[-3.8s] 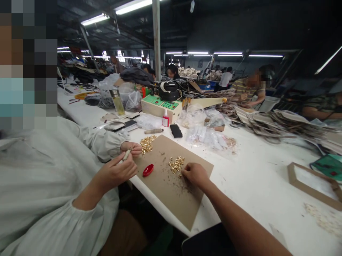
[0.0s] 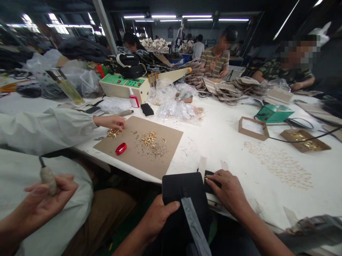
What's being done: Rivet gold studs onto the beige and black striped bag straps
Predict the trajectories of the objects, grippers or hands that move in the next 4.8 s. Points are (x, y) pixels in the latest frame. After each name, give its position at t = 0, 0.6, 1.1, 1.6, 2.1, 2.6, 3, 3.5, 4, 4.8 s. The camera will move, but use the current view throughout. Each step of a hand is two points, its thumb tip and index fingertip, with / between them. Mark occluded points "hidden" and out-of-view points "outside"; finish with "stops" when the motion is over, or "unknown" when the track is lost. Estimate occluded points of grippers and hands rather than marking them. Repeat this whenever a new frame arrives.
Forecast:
beige and black striped bag panel with black back: (185, 210) (186, 211) (188, 213) (189, 207) (190, 212) (202, 231) outside (216, 245) (213, 221) (211, 210)
left hand: (182, 202)/(187, 194) (181, 202)/(187, 193) (184, 206)/(187, 197) (185, 200)/(188, 192) (185, 207)/(187, 197) outside/(215, 226) outside/(243, 233) (212, 230)/(216, 221) (206, 178)/(203, 176) (205, 176)/(204, 175)
right hand: (208, 180)/(206, 179) (209, 180)/(205, 178) (208, 180)/(205, 178) (209, 179)/(205, 179) (210, 179)/(206, 178) outside/(209, 218) (293, 242)/(262, 217) (227, 231)/(216, 224) (215, 177)/(216, 178) (213, 175)/(215, 179)

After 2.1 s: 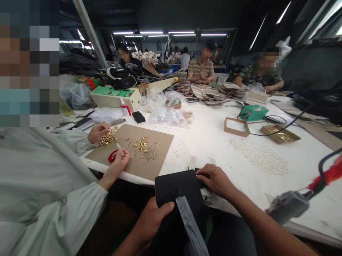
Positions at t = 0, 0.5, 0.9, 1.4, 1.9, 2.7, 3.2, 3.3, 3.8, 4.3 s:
beige and black striped bag panel with black back: (180, 206) (186, 215) (250, 253) (205, 233) (202, 213) (201, 204) (201, 203) (200, 204) (198, 196) (201, 189)
left hand: (175, 201)/(179, 194) (202, 240)/(199, 211) outside/(222, 213) (200, 220)/(205, 212) (194, 175)/(193, 174) (194, 173)/(194, 173) (192, 174)/(185, 155) (194, 174)/(188, 156) (197, 175)/(197, 168) (197, 174)/(195, 167)
right hand: (200, 176)/(196, 175) outside/(192, 204) (258, 213)/(242, 201) (213, 218)/(206, 216) (202, 172)/(205, 174) (202, 172)/(204, 176) (202, 173)/(205, 175) (202, 173)/(204, 174) (209, 172)/(210, 160) (284, 177)/(283, 177)

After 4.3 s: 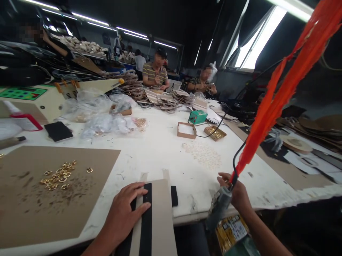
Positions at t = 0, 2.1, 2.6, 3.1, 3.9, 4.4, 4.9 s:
beige and black striped bag panel with black back: (152, 222) (147, 255) outside outside outside outside outside
gray electric screwdriver: (219, 207) (219, 207) (219, 207) (219, 207) (219, 207) (219, 207) (218, 194)
left hand: (147, 202)/(146, 193) (149, 213)/(147, 199) (149, 211)/(147, 199) stops

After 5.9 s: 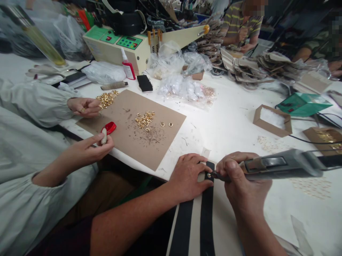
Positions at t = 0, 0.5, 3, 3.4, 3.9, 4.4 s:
beige and black striped bag panel with black back: (205, 216) (205, 214) hidden (158, 187) (166, 187) (170, 205)
gray electric screwdriver: (273, 166) (260, 165) hidden hidden outside outside
gold ring fitting: (171, 124) (171, 124) (171, 124) (169, 126) (184, 147) (206, 176)
right hand: (226, 160)/(230, 163) (217, 162)/(224, 167) (171, 132)/(170, 128) (169, 128)/(169, 128) (214, 157)/(215, 157) (208, 178)/(205, 176)

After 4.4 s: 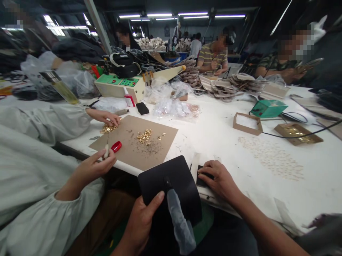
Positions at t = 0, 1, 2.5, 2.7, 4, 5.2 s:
beige and black striped bag panel with black back: (170, 196) (168, 197) (171, 195) (172, 194) (258, 244) (202, 205)
gold ring fitting: (199, 174) (199, 172) (199, 173) (199, 174) (199, 181) hidden
left hand: (163, 193)/(165, 184) (162, 194)/(167, 189) (164, 192)/(169, 187) (166, 192)/(171, 187) (235, 248)/(213, 193) (196, 168)/(196, 163)
right hand: (200, 174)/(198, 173) (200, 174)/(201, 175) (202, 174)/(199, 174) (202, 174)/(199, 175) (268, 212)/(256, 212) (207, 172)/(208, 175)

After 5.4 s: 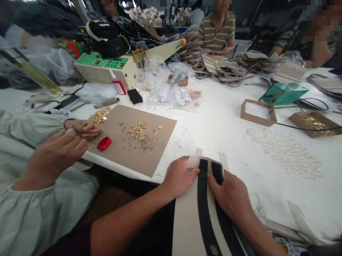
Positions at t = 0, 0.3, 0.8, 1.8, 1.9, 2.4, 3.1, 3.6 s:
beige and black striped bag panel with black back: (206, 212) (204, 209) (204, 210) (202, 192) (199, 195) (203, 212) stops
flat oval gold stud: (214, 250) (212, 245) (212, 248) hidden hidden (206, 242) stops
right hand: (211, 173)/(212, 177) (210, 172)/(212, 177) (210, 173)/(211, 173) (292, 168)/(290, 165) (287, 169)/(285, 168) (286, 173)/(286, 175) (221, 169)/(220, 174) (202, 171)/(203, 173)

